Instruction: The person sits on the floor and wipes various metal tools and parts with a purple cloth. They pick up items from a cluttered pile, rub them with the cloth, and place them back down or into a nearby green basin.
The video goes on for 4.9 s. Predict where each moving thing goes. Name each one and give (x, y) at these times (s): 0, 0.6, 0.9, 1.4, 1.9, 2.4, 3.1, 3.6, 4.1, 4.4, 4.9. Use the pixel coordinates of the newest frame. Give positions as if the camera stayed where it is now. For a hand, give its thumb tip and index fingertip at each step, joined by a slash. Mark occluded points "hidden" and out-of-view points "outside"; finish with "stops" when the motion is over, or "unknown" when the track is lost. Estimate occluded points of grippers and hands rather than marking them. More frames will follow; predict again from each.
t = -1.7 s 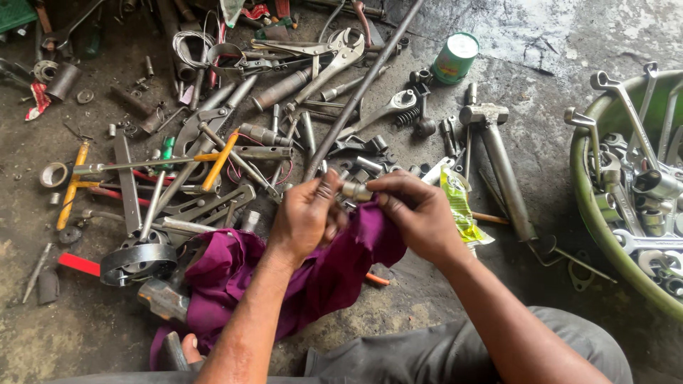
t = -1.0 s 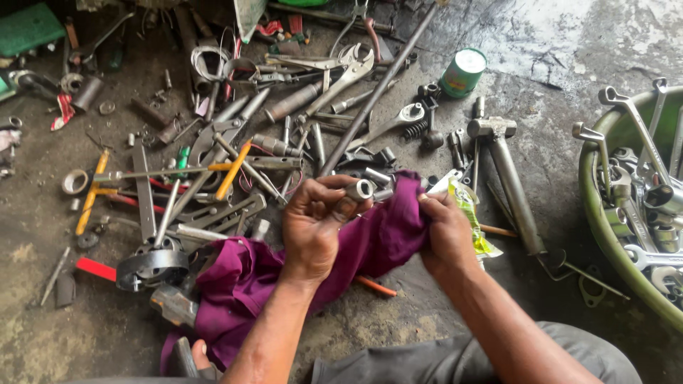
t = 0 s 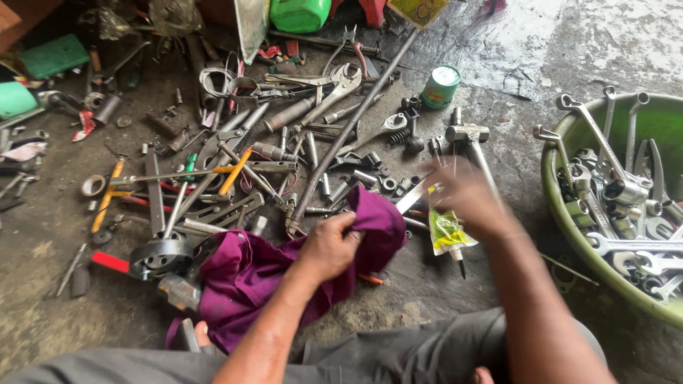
purple cloth: (288, 267) (316, 255) (342, 287) (316, 303) (306, 306) (321, 278) (308, 281) (289, 283) (286, 282) (290, 283) (305, 270)
steel socket: hidden hidden hidden hidden hidden hidden hidden hidden (324, 217) (331, 222) (345, 195)
left hand: (363, 232)/(356, 215) (236, 209)/(218, 205) (348, 274)/(324, 213) (330, 266)/(333, 273) (337, 309)/(358, 298) (317, 233)/(330, 234) (309, 210)/(319, 215) (313, 204)/(321, 205) (330, 212)/(331, 209) (320, 207)/(340, 233) (302, 199)/(313, 197)
right hand: (434, 204)/(426, 168) (445, 187)/(433, 177) (404, 205)/(395, 199) (392, 269)/(380, 266) (373, 235)/(362, 224) (359, 194)/(360, 193) (331, 226)/(327, 220) (328, 234)/(322, 210) (333, 228)/(332, 212) (327, 233)/(326, 212) (357, 200)/(349, 189)

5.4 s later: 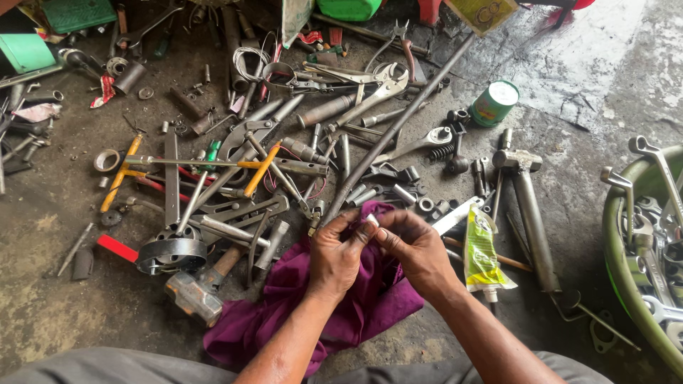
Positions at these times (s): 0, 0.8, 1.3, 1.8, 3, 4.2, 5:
purple cloth: (326, 293) (335, 301) (390, 247) (419, 239) (437, 243) (440, 234) (430, 241)
steel socket: (370, 223) (370, 226) (357, 221) (345, 215) (389, 227) (384, 219) (385, 234)
left hand: (375, 222)/(372, 212) (356, 208)/(377, 228) (251, 165)/(276, 170) (356, 208)/(361, 203) (388, 231)/(382, 225) (383, 224)/(381, 212) (380, 235)/(385, 227)
right hand: (381, 235)/(379, 225) (397, 236)/(399, 205) (477, 200)/(480, 179) (416, 219)/(405, 210) (406, 221)/(404, 215) (395, 225)/(389, 211) (401, 230)/(395, 227)

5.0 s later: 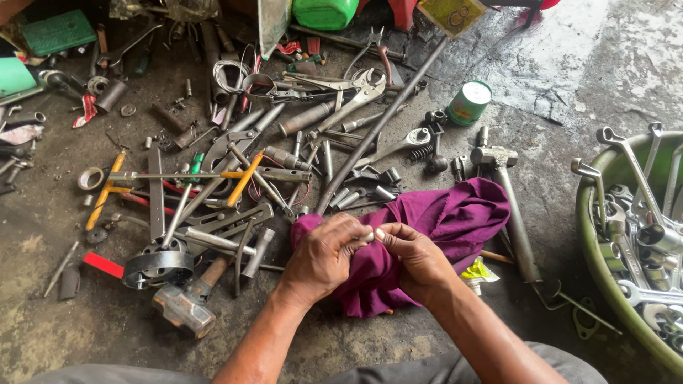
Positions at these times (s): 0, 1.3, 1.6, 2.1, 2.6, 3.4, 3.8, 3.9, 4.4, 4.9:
steel socket: (365, 236) (356, 229) (351, 250) (361, 245) (368, 234) (355, 254) (357, 244) (357, 238) (353, 232) (360, 249)
left hand: (360, 237)/(365, 229) (363, 224)/(359, 227) (350, 221)/(344, 239) (355, 235)/(357, 247) (365, 240)/(366, 227) (357, 226)/(359, 255) (367, 244)/(367, 229) (368, 244)/(368, 232) (354, 225)/(356, 234) (355, 230)/(360, 258)
right hand: (382, 232)/(377, 229) (371, 244)/(366, 233) (367, 257)/(363, 250) (376, 253)/(377, 247) (375, 241)/(377, 238) (377, 257)/(374, 256) (373, 243)/(374, 241) (372, 245)/(373, 244) (372, 246)/(373, 241) (383, 253)/(381, 253)

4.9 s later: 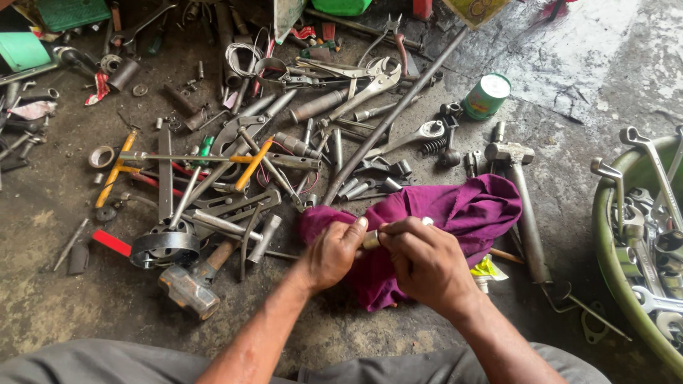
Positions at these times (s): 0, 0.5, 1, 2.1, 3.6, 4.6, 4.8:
steel socket: (369, 240) (368, 234) hidden (364, 213) (379, 212) (370, 213) (386, 223)
left hand: (365, 220)/(369, 249) (360, 214)/(355, 245) (368, 219)/(370, 242) (385, 220)/(387, 210) (380, 226)/(385, 197) (388, 225)/(383, 207) (397, 232)/(394, 213)
right hand: (393, 245)/(392, 245) (424, 209)/(441, 187) (378, 237)/(374, 223) (397, 217)/(391, 209) (431, 207)/(417, 192) (394, 226)/(394, 217) (409, 219)/(409, 204)

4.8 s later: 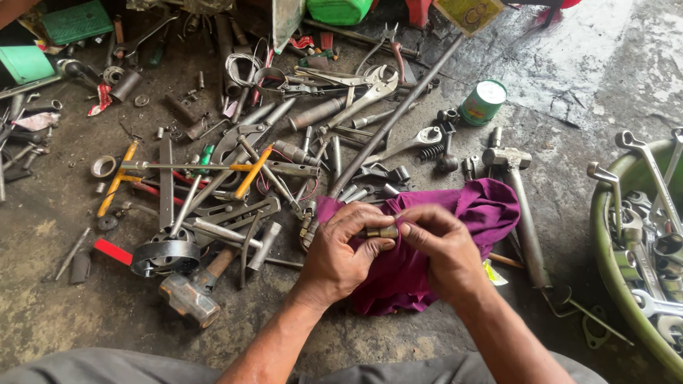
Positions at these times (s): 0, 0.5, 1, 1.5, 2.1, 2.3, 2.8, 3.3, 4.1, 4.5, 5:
steel socket: (381, 231) (373, 230) (378, 235) (371, 246) (368, 228) (370, 228) (360, 235) (367, 234) (369, 240) (369, 236) (377, 249)
left hand: (392, 241)/(388, 222) (380, 227)/(380, 219) (371, 230)/(373, 233) (372, 250)/(375, 246) (369, 231)/(363, 220) (361, 230)/(368, 217) (360, 214)/(365, 231) (370, 227)/(369, 232) (371, 228)/(372, 253) (378, 239)/(373, 233) (377, 228)/(367, 266)
right hand: (404, 227)/(404, 213) (390, 238)/(391, 229) (393, 244)/(388, 235) (397, 241)/(399, 231) (375, 239)/(374, 215) (387, 238)/(379, 220) (379, 246)/(374, 231) (383, 248)/(385, 242) (392, 253)/(381, 247) (386, 251)/(383, 238) (398, 227)/(398, 233)

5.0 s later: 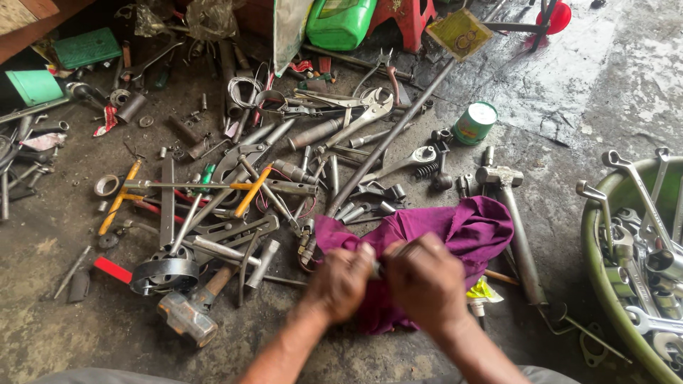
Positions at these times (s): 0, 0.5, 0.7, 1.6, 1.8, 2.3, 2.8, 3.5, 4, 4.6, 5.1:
purple cloth: (418, 254) (416, 263) (419, 253) (418, 270) (423, 279) (323, 346) (324, 351) (307, 325) (288, 328) (294, 319) (287, 318)
steel socket: (375, 270) (356, 256) hidden hidden hidden hidden hidden hidden hidden hidden hidden
small steel socket: hidden hidden hidden hidden hidden hidden hidden hidden hidden (396, 223) (395, 242)
left hand: (374, 249)/(365, 287) (342, 234)/(359, 263) (349, 232)/(353, 266) (370, 256)/(373, 268) (374, 260)/(394, 263) (251, 267)/(233, 275) (379, 341)/(402, 338) (333, 256)/(352, 258) (364, 241)/(382, 247) (376, 239)/(380, 221) (354, 230)/(367, 217)
right hand: (395, 249)/(395, 254) (439, 218)/(435, 213) (383, 260)/(375, 238) (608, 203)/(578, 198) (603, 209)/(576, 190) outside/(469, 378) (398, 262)/(400, 258) (349, 226)/(342, 216) (379, 279)/(363, 257) (387, 225)/(389, 234) (368, 265)/(365, 231)

